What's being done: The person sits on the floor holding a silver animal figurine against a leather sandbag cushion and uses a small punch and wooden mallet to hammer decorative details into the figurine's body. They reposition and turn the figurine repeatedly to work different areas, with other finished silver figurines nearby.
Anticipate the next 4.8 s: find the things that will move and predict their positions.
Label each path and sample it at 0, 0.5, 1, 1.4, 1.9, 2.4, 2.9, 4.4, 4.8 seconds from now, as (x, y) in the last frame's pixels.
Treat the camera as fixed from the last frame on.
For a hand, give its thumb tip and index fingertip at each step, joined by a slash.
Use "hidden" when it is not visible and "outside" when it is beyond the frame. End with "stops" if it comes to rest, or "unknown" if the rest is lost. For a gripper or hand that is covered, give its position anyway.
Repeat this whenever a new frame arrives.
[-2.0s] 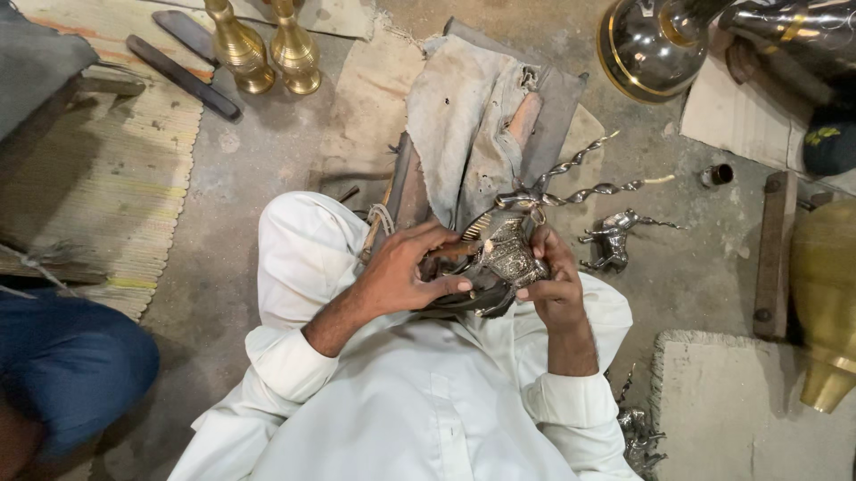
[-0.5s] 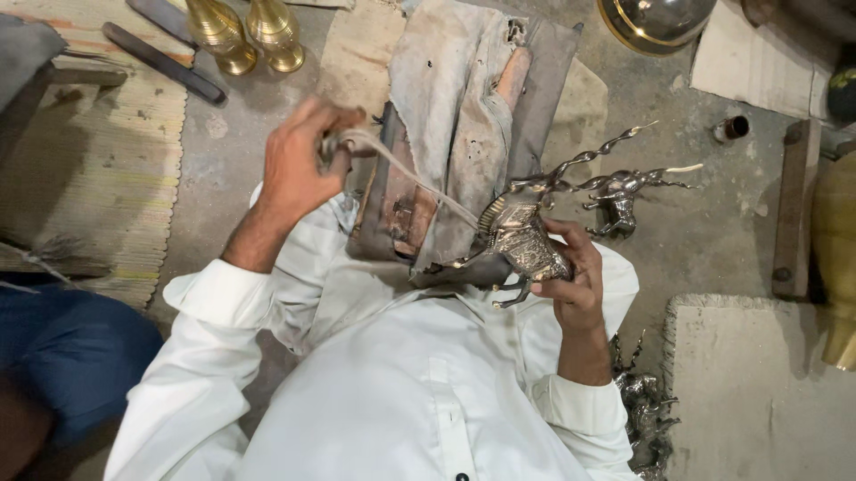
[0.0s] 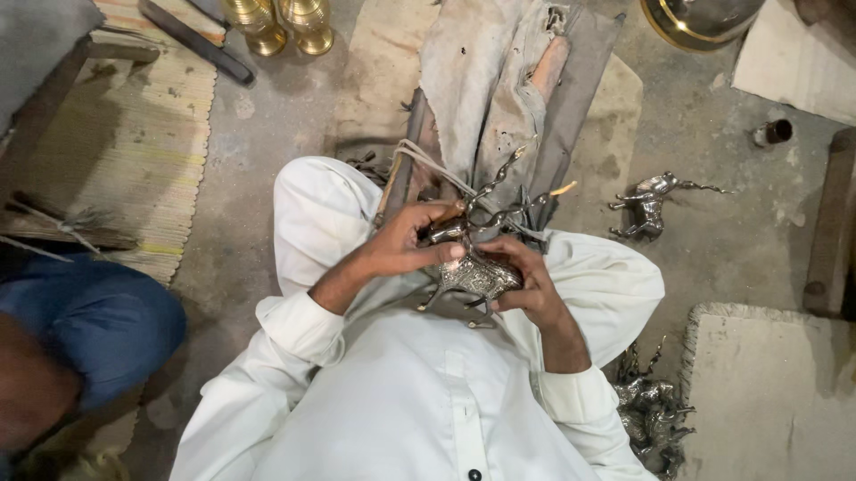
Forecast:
silver antelope figurine with long twisted horns: (476, 267) (448, 277) (450, 284) (439, 287) (445, 286) (449, 286) (451, 292) (457, 289) (458, 290)
small wooden-handled punch: hidden (419, 256) (433, 259) (419, 261) (386, 219) (459, 223) (467, 229) (468, 236) (472, 244)
dark wooden bar mallet: hidden hidden hidden hidden hidden hidden (606, 197) (594, 218) (595, 205)
left hand: (463, 252)/(461, 233) (451, 272)/(429, 259) (468, 293)/(441, 267) (441, 298)/(429, 254) (406, 241)/(400, 230) (463, 257)/(459, 234) (468, 259)/(463, 231) (468, 269)/(457, 245) (469, 276)/(463, 253)
right hand: (499, 311)/(482, 249) (443, 318)/(459, 298) (436, 294)/(440, 284) (436, 296)/(441, 273) (576, 197)/(567, 197) (565, 171)/(543, 166) (586, 230)/(591, 202) (597, 234)/(591, 203) (595, 237)/(592, 207)

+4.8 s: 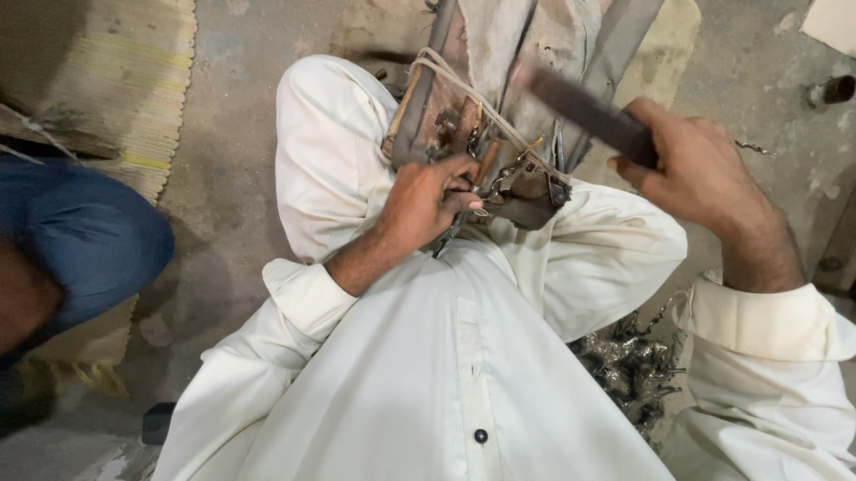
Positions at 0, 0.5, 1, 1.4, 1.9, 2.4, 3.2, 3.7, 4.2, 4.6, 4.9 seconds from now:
small wooden-handled punch: (486, 167) (490, 168) (488, 165) (457, 141) (472, 164) (469, 161) (473, 166) stops
dark wooden bar mallet: (626, 134) (631, 160) (630, 157) (640, 122) (612, 156) (634, 141) (638, 108) (634, 119) (640, 124) (630, 101) (633, 107)
left hand: (478, 202)/(475, 176) (483, 204)/(478, 177) (480, 205)/(476, 176) (472, 179)/(462, 157) (477, 191)/(464, 165) (475, 189)/(461, 166) (477, 194)/(462, 172) (476, 197)/(460, 176) stops
right hand: (619, 169)/(622, 135) (636, 179)/(637, 143) (625, 178)/(628, 140) (616, 174)/(621, 146) (596, 164)/(598, 127) (618, 149)/(619, 123) (628, 147)/(628, 111) (625, 147)/(621, 121) (626, 138)/(638, 113) (620, 142)/(632, 113) (622, 149)/(626, 119)

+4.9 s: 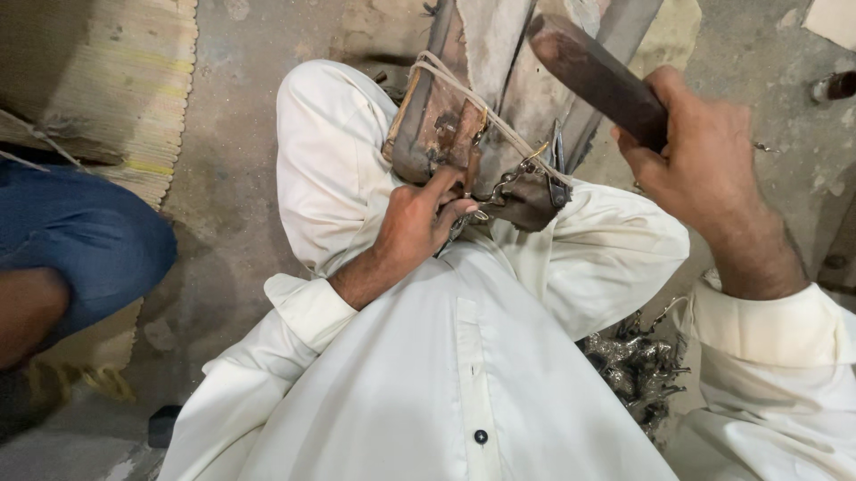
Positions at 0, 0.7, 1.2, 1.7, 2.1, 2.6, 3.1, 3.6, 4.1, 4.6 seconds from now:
silver antelope figurine with long twisted horns: (468, 220) (459, 216) (456, 222) stops
small wooden-handled punch: (471, 174) (467, 151) (496, 183) (494, 186) (489, 184) (482, 175) (489, 182) (488, 183) (482, 177) (471, 168)
dark wooden bar mallet: (634, 107) (609, 166) (628, 181) (635, 183) (636, 190) (609, 185) (625, 182) (660, 142) (639, 179) (629, 195)
left hand: (474, 205)/(461, 179) (469, 187)/(464, 159) (482, 206)/(495, 177) (479, 210)/(488, 185) (478, 210)/(483, 183) (474, 203)/(476, 172) (476, 210)/(483, 185) (476, 211)/(477, 184) (474, 211)/(473, 183) (469, 200)/(463, 179)
right hand: (624, 149)/(627, 119) (599, 188)/(615, 165) (626, 189)/(630, 161) (632, 196)/(645, 169) (633, 193)/(643, 168) (607, 209)/(614, 183) (626, 198)/(628, 167) (623, 181)/(649, 160) (631, 191)/(635, 165) (620, 206)/(619, 182)

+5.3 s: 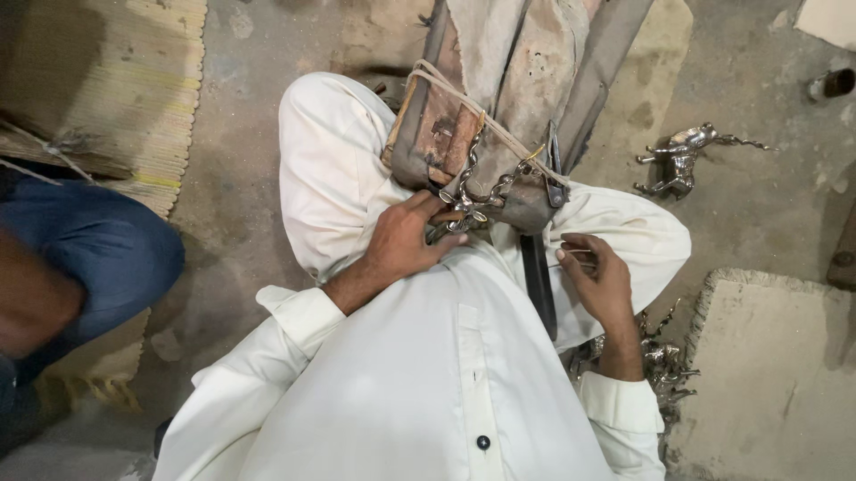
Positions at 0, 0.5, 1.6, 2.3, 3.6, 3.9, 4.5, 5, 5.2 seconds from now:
silver antelope figurine with long twisted horns: (459, 216) (458, 221) (508, 110) (521, 77) (511, 71) stops
small wooden-handled punch: (447, 216) (418, 198) outside (432, 113) (526, 277) (526, 271) (494, 186) (371, 76) (315, 11)
beige cord strap: (487, 119) (487, 119) (471, 88) (501, 139) (451, 200) (453, 204) (538, 185) (479, 135) (446, 105)
left hand: (457, 238)/(448, 208) (439, 208)/(439, 184) outside (422, 125)/(435, 104) (514, 270)/(531, 264) (527, 268)/(539, 256) (476, 180)/(503, 158) (372, 84)/(378, 64) (328, 24)/outside
right hand: (560, 254)/(567, 236) (522, 244)/(536, 221) (579, 144)/(589, 148) (583, 129)/(578, 139) (570, 169)/(571, 146) (558, 220)/(552, 185) (595, 205)/(594, 198) (540, 166)/(568, 132) (539, 166)/(558, 135)

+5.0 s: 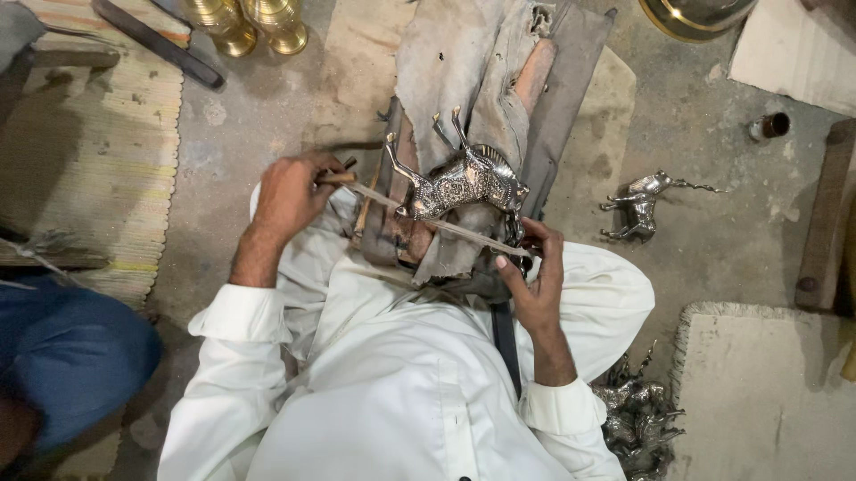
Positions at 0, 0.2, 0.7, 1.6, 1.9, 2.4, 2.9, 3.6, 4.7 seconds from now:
small wooden-handled punch: (336, 178) (280, 125) (304, 125) (344, 125) (287, 110) (399, 119) (474, 166) (476, 171) (477, 174)
dark wooden bar mallet: (506, 345) (506, 345) (506, 345) (506, 345) (522, 352) (585, 310) (599, 212) (641, 193) (654, 172)
beige cord strap: (441, 226) (408, 203) (454, 225) (449, 216) (466, 228) stops
left hand: (337, 185)/(342, 167) (293, 134)/(284, 112) (419, 99)/(409, 92) (351, 127)/(358, 109) (300, 109)/(294, 98) (423, 163)/(417, 126) (476, 188)/(470, 162) (470, 187)/(467, 168) (461, 190)/(478, 165)
right hand: (499, 258)/(522, 224) (498, 256)/(514, 226) (497, 256)/(512, 228) (526, 282)/(536, 268) (502, 312)/(518, 294) (577, 302)/(567, 287) (581, 209)/(609, 196) (647, 172)/(635, 144) (656, 173)/(646, 156)

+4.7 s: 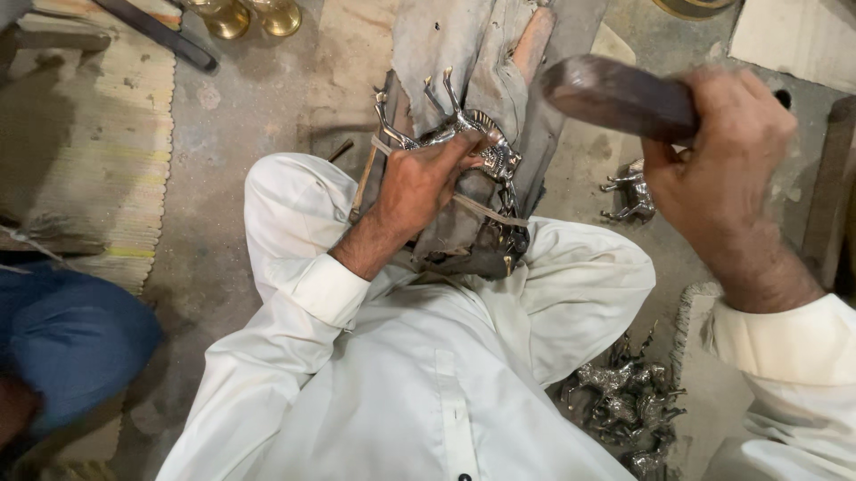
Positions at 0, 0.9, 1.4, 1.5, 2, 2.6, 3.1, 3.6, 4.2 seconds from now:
small wooden-handled punch: (476, 144) (423, 116) (495, 100) (536, 108) (573, 138) (575, 144) (555, 122) (538, 119) (528, 122)
dark wooden bar mallet: (662, 106) (648, 141) (609, 201) (605, 209) (683, 175) (691, 176) (698, 107) (698, 63) (675, 102)
left hand: (461, 162)/(478, 133) (440, 132)/(432, 114) (493, 142)/(493, 109) (525, 155)/(533, 119) (544, 167)/(564, 134) (541, 169)/(557, 147) (536, 157)/(541, 126) (529, 155)/(523, 127) (529, 150)/(517, 122)
right hand: (661, 134)/(651, 114) (637, 161)/(681, 127) (587, 221)/(580, 210) (585, 226)/(577, 214) (640, 201)/(663, 182) (672, 210)/(697, 182) (679, 149)/(703, 122) (675, 109)/(708, 87) (677, 156)/(687, 110)

